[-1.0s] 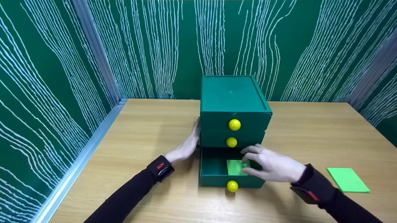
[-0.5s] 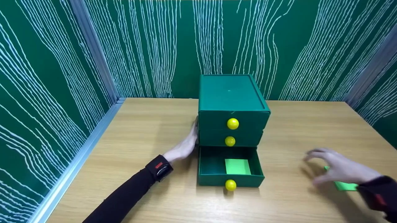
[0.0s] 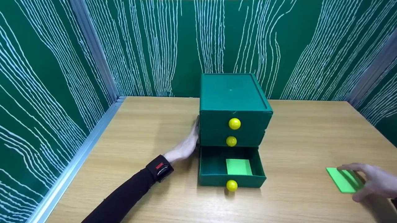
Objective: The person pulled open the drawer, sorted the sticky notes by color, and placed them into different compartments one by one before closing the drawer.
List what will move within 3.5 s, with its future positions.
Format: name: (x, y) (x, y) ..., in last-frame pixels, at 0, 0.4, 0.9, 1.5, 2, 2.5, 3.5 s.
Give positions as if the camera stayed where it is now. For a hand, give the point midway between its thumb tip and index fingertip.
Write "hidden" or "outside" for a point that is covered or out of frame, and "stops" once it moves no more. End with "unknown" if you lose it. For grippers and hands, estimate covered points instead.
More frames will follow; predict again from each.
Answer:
green sticky note pad: (346, 180) (316, 179) (278, 166) (242, 161) (231, 163) (220, 162) (215, 166)
right hand: (351, 181) (325, 178) (293, 162) (255, 160) (242, 162) (232, 165) (236, 204)

